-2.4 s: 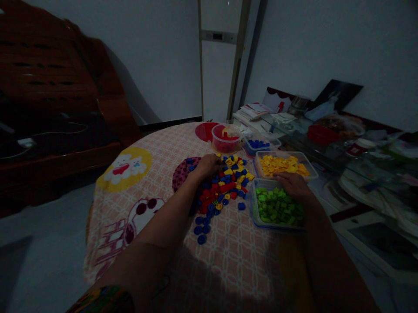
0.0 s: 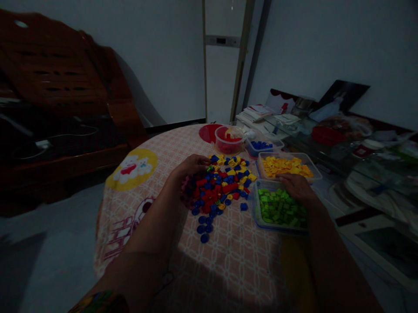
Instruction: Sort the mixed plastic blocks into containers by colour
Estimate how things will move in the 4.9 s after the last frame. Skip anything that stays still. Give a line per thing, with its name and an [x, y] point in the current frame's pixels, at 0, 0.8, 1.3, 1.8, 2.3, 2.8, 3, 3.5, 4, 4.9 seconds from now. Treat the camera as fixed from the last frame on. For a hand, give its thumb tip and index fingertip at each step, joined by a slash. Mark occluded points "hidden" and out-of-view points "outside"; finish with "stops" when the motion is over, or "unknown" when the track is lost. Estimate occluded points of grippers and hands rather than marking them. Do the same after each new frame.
green plastic block: [209, 169] [237, 176] hidden hidden hidden hidden hidden hidden hidden hidden
green plastic block: hidden hidden hidden hidden hidden [247, 175] [259, 186] hidden hidden hidden
left hand: [208, 169]/[211, 165] [238, 176]/[239, 175] [249, 184]/[256, 182] [203, 173]/[208, 172] [209, 169]/[209, 169] [245, 177]/[248, 176] [256, 186]/[261, 186] [230, 181]/[235, 174] [218, 172]/[223, 169] [218, 175]/[223, 171]

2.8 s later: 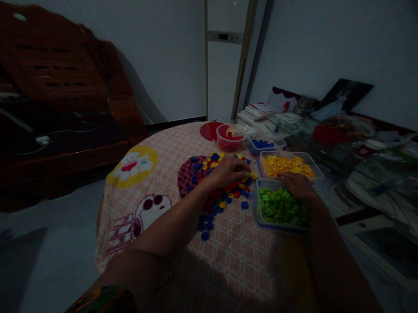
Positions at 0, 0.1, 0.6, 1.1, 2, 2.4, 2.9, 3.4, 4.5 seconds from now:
green plastic block: [248, 174] [261, 185] hidden hidden hidden hidden hidden hidden hidden
left hand: [246, 175]/[249, 174] [257, 185]/[262, 184] [230, 179]/[236, 173] [219, 171]/[223, 167] [219, 173]/[223, 170] [217, 172]/[222, 169] [229, 174]/[233, 175] [228, 176]/[230, 175] [248, 175]/[252, 174]

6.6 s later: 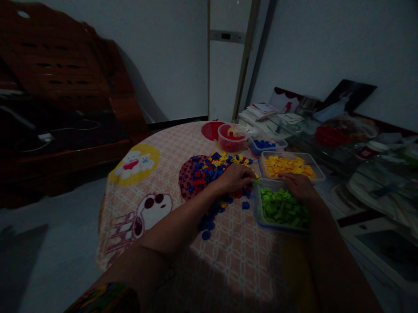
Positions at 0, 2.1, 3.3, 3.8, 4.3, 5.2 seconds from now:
green plastic block: hidden [220, 198] [220, 198] [220, 198] [220, 198] [245, 197]
left hand: [251, 179]/[255, 180] [215, 162]/[218, 158] [246, 178]/[247, 179] [252, 189]/[256, 189] [221, 188]/[221, 194] [219, 199]/[220, 198]

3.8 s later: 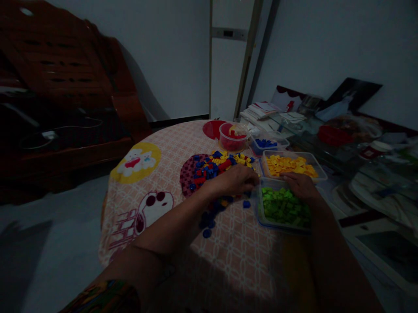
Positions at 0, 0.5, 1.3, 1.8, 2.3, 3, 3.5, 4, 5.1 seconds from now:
green plastic block: [221, 197] [221, 197] [247, 195] [264, 195] hidden hidden hidden hidden hidden
left hand: [253, 188]/[258, 188] [223, 187]/[222, 193] [220, 198]/[222, 197] [259, 197]/[261, 195] [234, 174]/[240, 167] [212, 166]/[219, 161] [201, 173]/[203, 173] [195, 162]/[197, 158] [219, 178]/[222, 176]

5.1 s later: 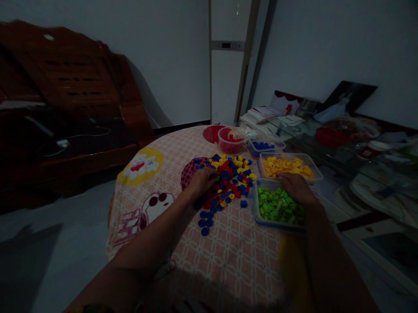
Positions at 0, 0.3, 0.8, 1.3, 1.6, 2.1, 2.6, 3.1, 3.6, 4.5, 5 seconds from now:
left hand: [217, 180]/[220, 178] [235, 184]/[238, 182] [241, 221]/[246, 193] [220, 202]/[217, 180] [209, 169]/[210, 159] [199, 173]/[198, 164] [200, 164]/[197, 157] [210, 149]/[215, 146] [227, 159]/[229, 159] [222, 141]/[221, 140] [227, 145]/[230, 140]

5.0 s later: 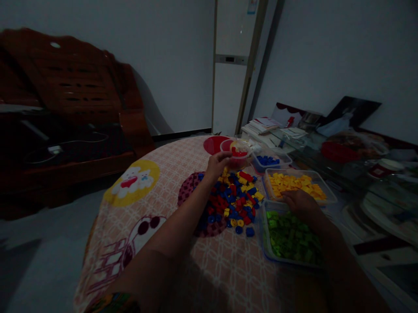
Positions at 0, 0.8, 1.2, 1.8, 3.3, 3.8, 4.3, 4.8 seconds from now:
left hand: [230, 160]/[234, 154] [240, 169]/[242, 166] [230, 156]/[230, 148] [230, 189]/[234, 186] [233, 155]/[231, 148] [251, 182]/[254, 175] [253, 186]/[251, 181] [255, 185]/[250, 181]

